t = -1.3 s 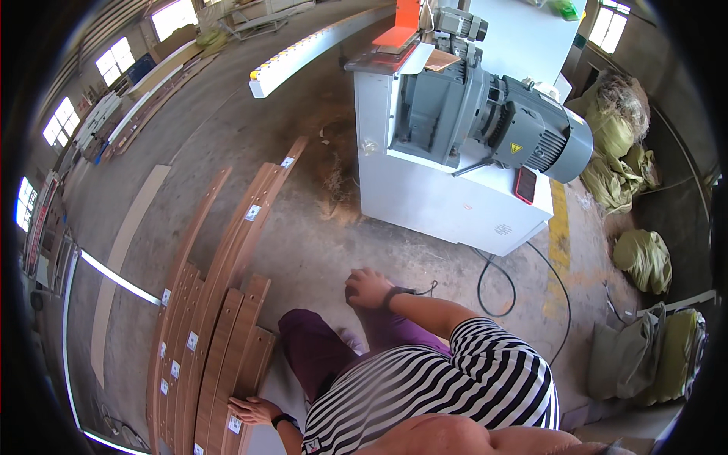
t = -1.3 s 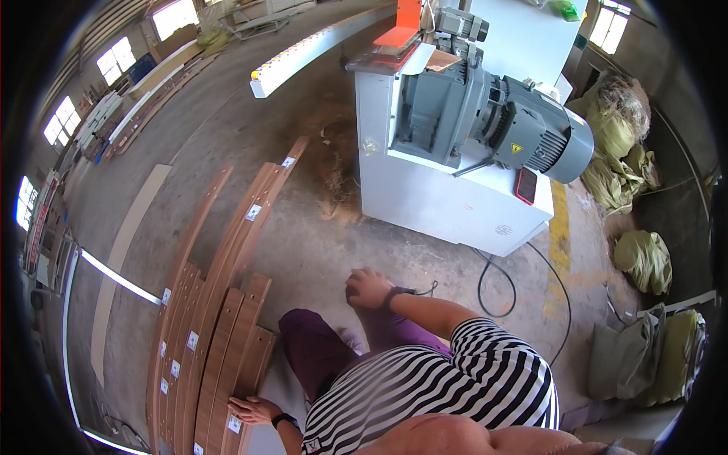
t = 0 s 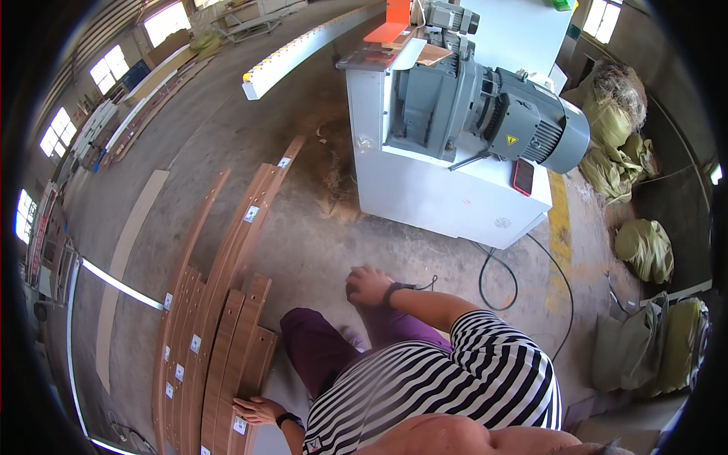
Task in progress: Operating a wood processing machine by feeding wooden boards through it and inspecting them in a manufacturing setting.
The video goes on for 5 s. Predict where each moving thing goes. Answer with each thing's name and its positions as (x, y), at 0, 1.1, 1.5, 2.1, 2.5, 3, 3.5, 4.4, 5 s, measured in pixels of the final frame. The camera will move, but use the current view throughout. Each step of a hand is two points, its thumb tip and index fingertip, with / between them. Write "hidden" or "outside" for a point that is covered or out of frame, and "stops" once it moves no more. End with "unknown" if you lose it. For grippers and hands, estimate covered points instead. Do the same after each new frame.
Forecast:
brown wooden board with label: (400, 38) (395, 41) (385, 53) (338, 101) (252, 230) (265, 267) (277, 300) (264, 345) (260, 399)
left hand: (248, 398)/(232, 398) (272, 373)/(252, 363) (290, 370)/(274, 357) (291, 340)/(280, 326) (213, 373)/(198, 339) (240, 401)/(216, 380) (234, 391)/(244, 377) (231, 431)/(226, 411) (252, 427)/(252, 426)
right hand: (354, 293)/(350, 277) (388, 60)/(378, 74) (372, 68)/(376, 81) (341, 109)/(341, 123) (257, 271)/(256, 284) (283, 250)/(281, 262) (297, 254)/(287, 229) (322, 217)/(300, 238) (291, 299)/(288, 305)

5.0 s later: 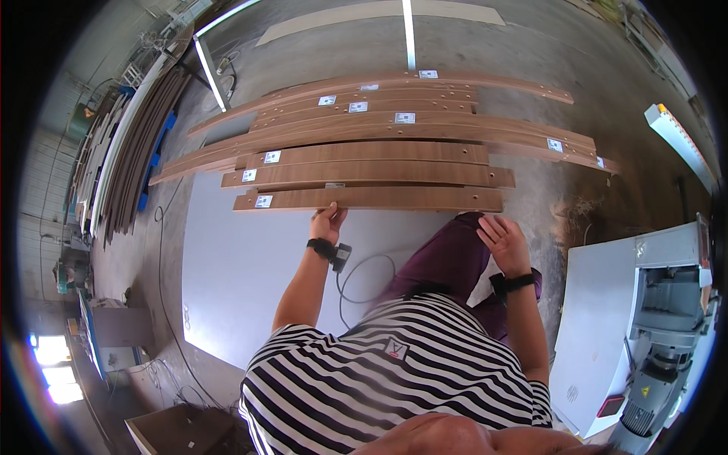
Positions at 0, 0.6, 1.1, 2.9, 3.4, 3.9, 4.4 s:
brown wooden board with label: (366, 199) (387, 188) stops
brown wooden board with label: hidden hidden hidden (578, 185) (387, 169) (356, 149) (388, 143)
left hand: (333, 200)/(333, 199) (364, 188)/(371, 199) (379, 194)/(385, 201) (403, 152)/(424, 143) (362, 163)/(361, 164) (362, 153)/(363, 158) (357, 156)/(366, 133)
right hand: (507, 218)/(497, 214) (541, 268)/(538, 268) (615, 276)/(607, 276) (626, 230)/(630, 218) (531, 223)/(522, 220) (547, 271)/(542, 270) (532, 279)/(528, 279)

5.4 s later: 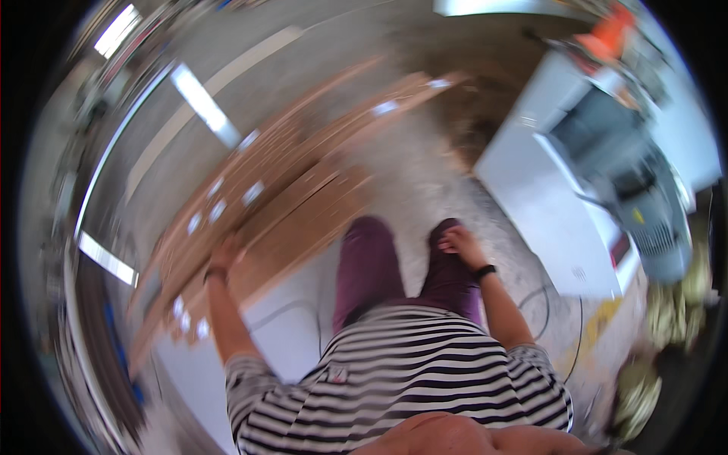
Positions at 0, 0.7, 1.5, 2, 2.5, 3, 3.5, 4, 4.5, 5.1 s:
brown wooden board with paired holes: hidden (614, 69) (614, 69) (598, 62) (575, 65) (508, 100) (367, 143) (314, 239) (252, 262) (246, 259)
left hand: (221, 262)/(214, 248) (260, 262)/(237, 253) (266, 266)/(244, 256) (309, 274)/(298, 253) (336, 256)/(331, 238) (391, 237)/(389, 176) (208, 281)/(214, 265) (221, 305)/(227, 301) (234, 292)/(207, 298) (267, 275)/(247, 264)
right hand: (433, 228)/(429, 229) (428, 227)/(423, 229) (503, 148)/(495, 154) (571, 58)/(566, 72) (557, 75)/(544, 76) (459, 122)/(449, 153) (468, 100)/(451, 105) (429, 161)/(425, 155) (397, 197)/(392, 200) (434, 245)/(435, 230)

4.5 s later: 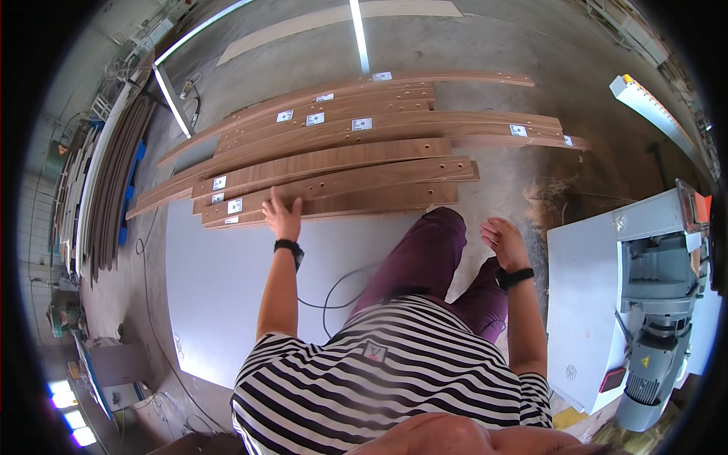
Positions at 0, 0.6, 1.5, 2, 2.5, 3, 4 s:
brown wooden board with paired holes: (332, 184) (331, 177) (369, 163) stops
left hand: (297, 198)/(268, 187) (341, 203)/(331, 183) (330, 186)/(322, 173) (324, 188)/(318, 181) (328, 191)/(322, 183) (326, 192)/(320, 185) (359, 202)/(360, 190)
right hand: (496, 219)/(489, 218) (491, 277)/(500, 266) (485, 268)/(501, 255) (486, 259)/(497, 247) (491, 259)/(499, 250) (488, 259)/(496, 250) (679, 213)/(668, 208)

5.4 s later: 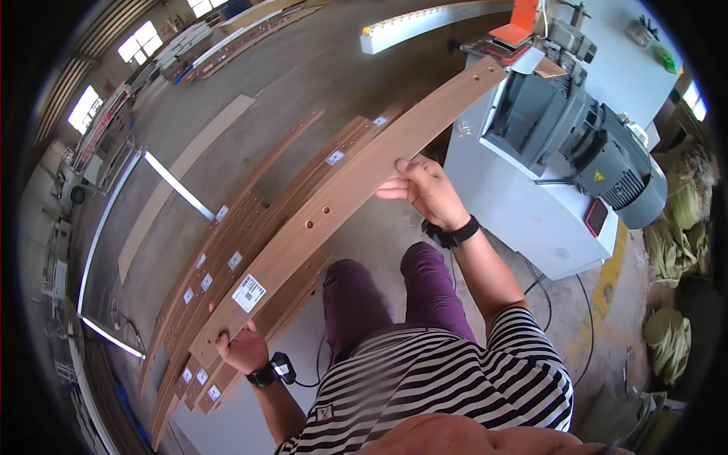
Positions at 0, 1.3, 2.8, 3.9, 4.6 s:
brown wooden board with paired holes: (341, 199) (295, 266) (288, 299) (389, 282) (389, 282)
left hand: (221, 336)/(210, 306) (233, 328)/(244, 325) (238, 353)/(249, 349) (337, 246)/(333, 237) (324, 274)/(312, 261)
right hand: (403, 157)/(387, 163) (399, 167)/(403, 183) (415, 262)/(420, 246) stops

